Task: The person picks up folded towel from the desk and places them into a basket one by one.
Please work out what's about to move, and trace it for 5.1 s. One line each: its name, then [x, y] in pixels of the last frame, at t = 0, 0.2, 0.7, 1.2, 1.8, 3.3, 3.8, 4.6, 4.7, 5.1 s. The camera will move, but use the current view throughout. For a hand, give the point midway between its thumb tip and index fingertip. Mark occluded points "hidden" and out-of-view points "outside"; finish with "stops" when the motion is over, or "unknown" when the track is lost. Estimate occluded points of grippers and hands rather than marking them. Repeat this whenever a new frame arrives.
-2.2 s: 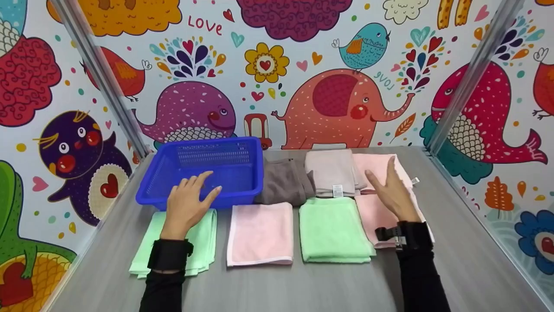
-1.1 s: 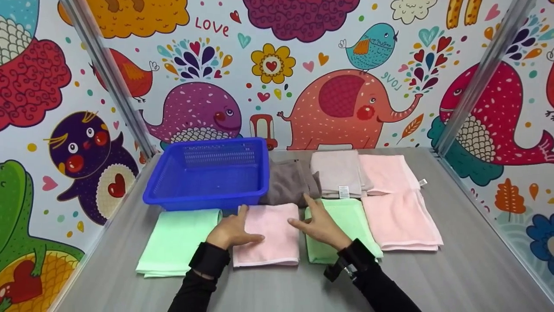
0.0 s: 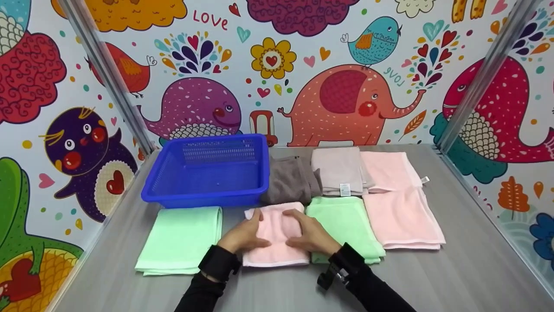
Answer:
folded pink towel: [276, 234] [277, 234] [278, 235] [277, 233] [276, 215] [254, 154] [246, 152] [241, 157] [241, 158] [237, 164]
left hand: [266, 236] [267, 236] [269, 236] [269, 234] [268, 216] [237, 159] [228, 159] [223, 168] [225, 168] [222, 173]
right hand: [285, 232] [285, 234] [286, 236] [287, 234] [286, 216] [268, 155] [259, 153] [256, 156] [255, 157] [249, 167]

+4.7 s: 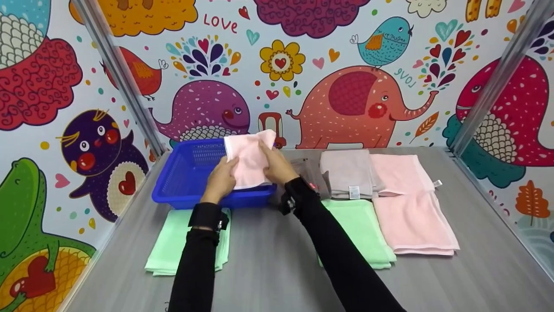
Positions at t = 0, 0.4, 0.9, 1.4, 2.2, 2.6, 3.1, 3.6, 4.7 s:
folded pink towel: [249, 159] [246, 166] [245, 170] [244, 176] stops
folded mint green towel: [176, 241] [176, 241] [176, 241] [176, 241] [176, 241] [176, 241] [176, 241] [196, 237] [243, 237]
left hand: [233, 170] [231, 175] [233, 179] [232, 183] [236, 186] [238, 177] [202, 198] [182, 230] [230, 230]
right hand: [263, 159] [258, 168] [256, 173] [259, 182] [259, 188] [256, 179] [261, 166] [267, 165] unknown

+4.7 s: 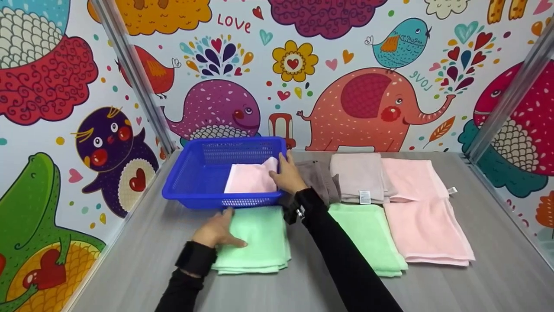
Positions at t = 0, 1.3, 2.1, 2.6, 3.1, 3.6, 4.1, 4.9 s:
folded mint green towel: [253, 240] [278, 243] [279, 243] [280, 243] [280, 244] [282, 241] [280, 227] [273, 200]
left hand: [237, 230] [264, 231] [264, 231] [269, 235] [270, 240] [272, 237] [269, 222] [262, 195]

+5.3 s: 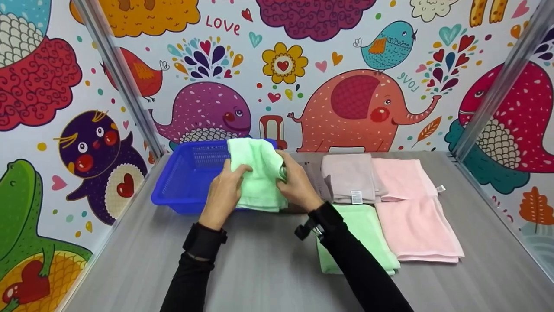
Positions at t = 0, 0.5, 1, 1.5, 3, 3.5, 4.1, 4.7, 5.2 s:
folded mint green towel: [257, 174] [245, 161] [240, 164] [240, 171] [241, 178] stops
folded dark gray towel: [311, 176] [311, 176] [311, 176] [311, 176] [311, 176] [311, 176] [292, 181] [292, 181] [291, 191]
left hand: [247, 177] [232, 169] [223, 173] [220, 180] [237, 185] [253, 194] stops
right hand: [276, 170] [261, 157] [257, 172] [261, 179] [257, 181] [289, 175] [293, 195] [289, 205] [287, 218]

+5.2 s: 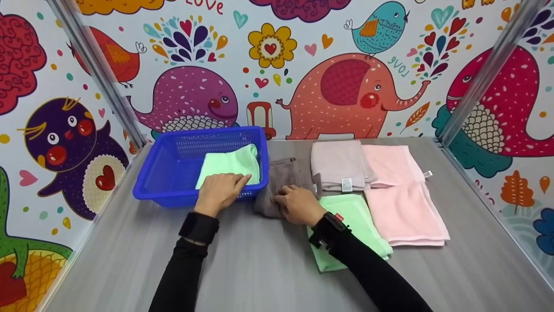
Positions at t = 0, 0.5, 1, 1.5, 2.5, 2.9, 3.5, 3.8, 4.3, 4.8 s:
folded dark gray towel: [286, 186] [285, 213] [283, 237] [282, 240] [283, 242] [284, 241] [289, 224] [289, 223] [277, 197] [258, 164]
left hand: [244, 188] [245, 188] [245, 187] [249, 181] [273, 229] [276, 225] [272, 210] [270, 207] [253, 182] [229, 160]
right hand: [277, 208] [279, 237] [279, 265] [290, 240] [293, 234] [293, 230] [299, 217] [299, 215] [290, 193] [271, 161]

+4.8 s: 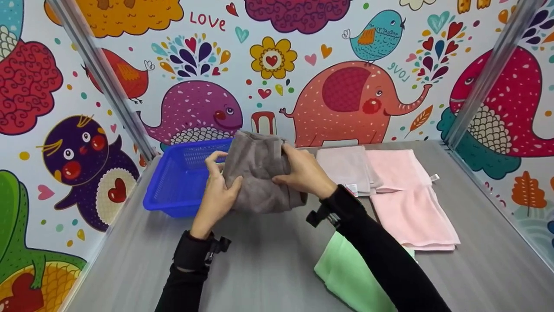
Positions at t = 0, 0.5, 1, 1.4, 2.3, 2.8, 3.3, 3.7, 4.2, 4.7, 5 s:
folded dark gray towel: [261, 172] [245, 161] [234, 156] [231, 166] [232, 171] stops
folded light green towel: [355, 273] [355, 273] [355, 273] [355, 273] [355, 273] [355, 273] [355, 273] [351, 264] [332, 244] [307, 237] [297, 236]
left hand: [233, 169] [230, 166] [220, 166] [215, 174] [220, 184] [235, 186] stops
right hand: [275, 169] [260, 159] [252, 152] [247, 161] [249, 176] [248, 168] [317, 204] [349, 244] [346, 227] [323, 222] [312, 218]

